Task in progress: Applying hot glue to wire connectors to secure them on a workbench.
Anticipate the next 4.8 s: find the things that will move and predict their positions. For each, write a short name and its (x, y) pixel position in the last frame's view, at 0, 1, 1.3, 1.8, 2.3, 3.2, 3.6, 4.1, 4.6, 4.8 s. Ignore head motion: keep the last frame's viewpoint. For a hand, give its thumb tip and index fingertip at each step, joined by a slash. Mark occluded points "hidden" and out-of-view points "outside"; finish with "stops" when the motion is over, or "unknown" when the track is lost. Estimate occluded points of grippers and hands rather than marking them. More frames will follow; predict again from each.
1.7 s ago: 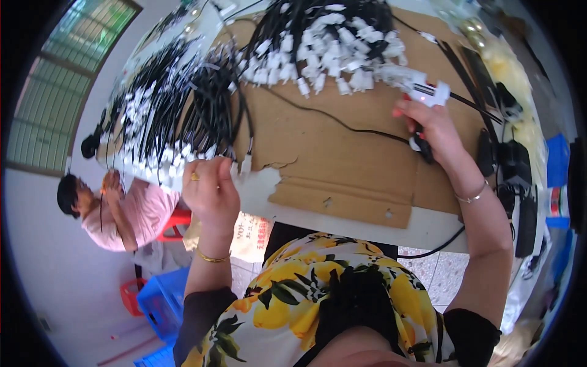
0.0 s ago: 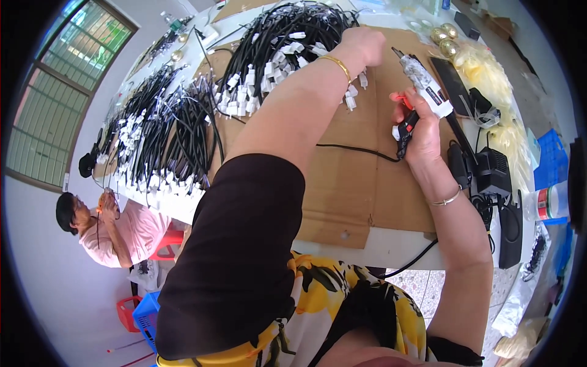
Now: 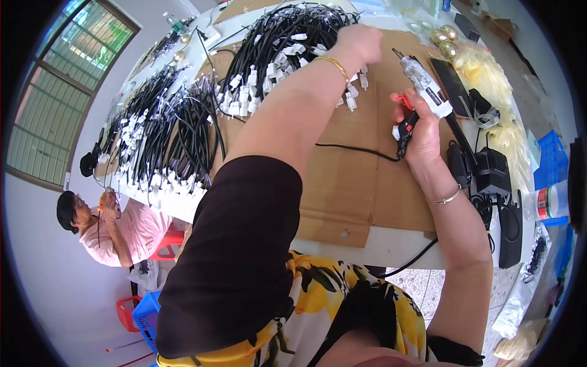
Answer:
white hot glue gun: (426, 88) (417, 86) (414, 78) (412, 84) (404, 92) (374, 127) (377, 130) (375, 127) (364, 127) (356, 128)
black cable with white connector: hidden hidden hidden (281, 58) (292, 72) (291, 77) (304, 83) (296, 84) (290, 80) (287, 80)
left hand: (377, 47)/(376, 44) (274, 47)/(275, 51) outside (287, 85)/(295, 77) (304, 129)/(302, 98) (298, 136)/(298, 110) (289, 132)/(301, 115) (298, 135)/(301, 112) (294, 131)/(292, 113) (295, 131)/(291, 115)
right hand: (410, 91)/(406, 91) (396, 88)/(393, 87) (396, 82)/(391, 81) (393, 88)/(389, 87) (381, 103)/(376, 103) (352, 149)/(355, 146) (354, 153)/(356, 148) (352, 150)/(353, 147) (344, 154)/(346, 145) (341, 154)/(343, 144)

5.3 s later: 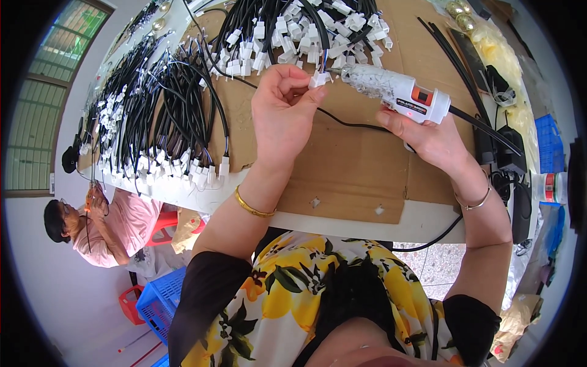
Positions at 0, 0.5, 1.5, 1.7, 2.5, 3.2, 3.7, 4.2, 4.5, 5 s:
white hot glue gun: (401, 93) (398, 93) (404, 84) (399, 85) (398, 84) (399, 82) (396, 87) (399, 86) (399, 81) (405, 79)
black cable with white connector: (323, 31) (325, 33) (326, 29) (323, 30) (326, 30) (324, 29) (326, 29) (336, 34) (337, 32) (345, 37)
right hand: (383, 118)/(383, 109) (380, 118)/(384, 112) (386, 113)/(395, 113) (385, 115)/(389, 110) (384, 117)/(388, 113) (384, 115)/(393, 113) (383, 119)/(391, 117) (383, 113)/(389, 108) (384, 112)/(395, 108) (389, 105)/(394, 105)

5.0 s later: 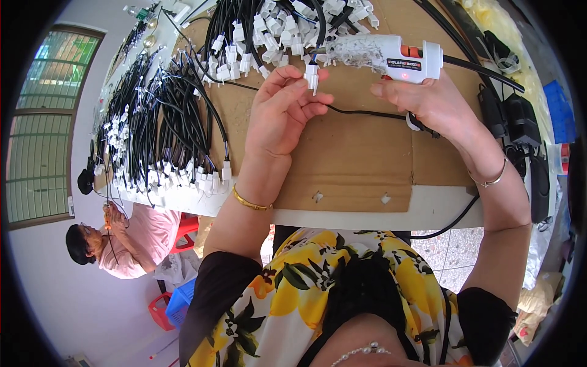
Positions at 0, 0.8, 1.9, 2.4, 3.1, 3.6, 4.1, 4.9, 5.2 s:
white hot glue gun: (391, 56) (386, 62) (380, 70) (380, 70) (383, 66) stops
black cable with white connector: (322, 23) (319, 26) (325, 30) (324, 28) (329, 26) (330, 27) (335, 27) (342, 27) (344, 24)
left hand: (301, 81)/(300, 72) (309, 85)/(289, 70) (298, 83)/(285, 73) (300, 82)/(283, 71) stops
right hand: (377, 87)/(384, 86) (375, 97)/(382, 93) (374, 104)/(380, 95) (375, 103)/(381, 97) (373, 100)/(376, 90) (372, 99)/(379, 94) (375, 99)/(381, 93) stops

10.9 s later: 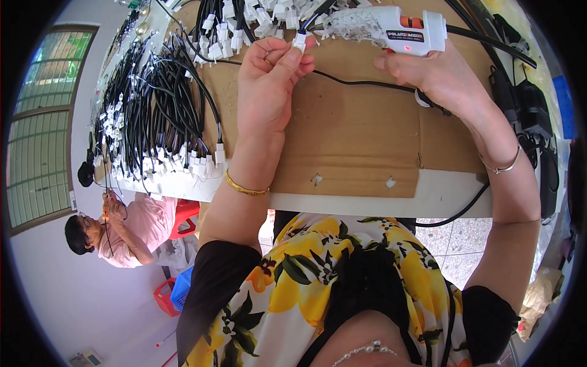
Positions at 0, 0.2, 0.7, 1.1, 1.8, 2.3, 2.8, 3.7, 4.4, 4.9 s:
white hot glue gun: (393, 29) (393, 30) (392, 31) (391, 32) (392, 30) (393, 28) (402, 21) (398, 26) stops
black cable with white connector: (326, 6) (326, 6) hidden hidden (318, 1) outside outside outside outside outside

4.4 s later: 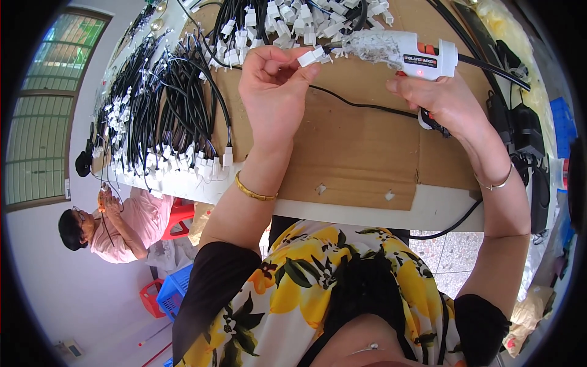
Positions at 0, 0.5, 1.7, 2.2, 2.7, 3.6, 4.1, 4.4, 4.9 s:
white hot glue gun: (408, 53) (407, 53) (443, 33) (437, 27) (438, 28) (444, 32) (447, 34) (445, 32) (450, 35)
black cable with white connector: (362, 17) (364, 17) outside hidden hidden hidden (117, 147) (125, 156) (130, 147)
left hand: (315, 65)/(288, 55) (315, 67)/(290, 57) (267, 48)/(277, 41) unknown
right hand: (396, 83)/(398, 84) (394, 87)/(399, 86) (428, 47)/(419, 51) (425, 33)/(415, 39) (431, 37)/(424, 44) (441, 38)/(432, 45) (444, 40)/(435, 46) (441, 38)/(435, 49) (444, 39)/(437, 51)

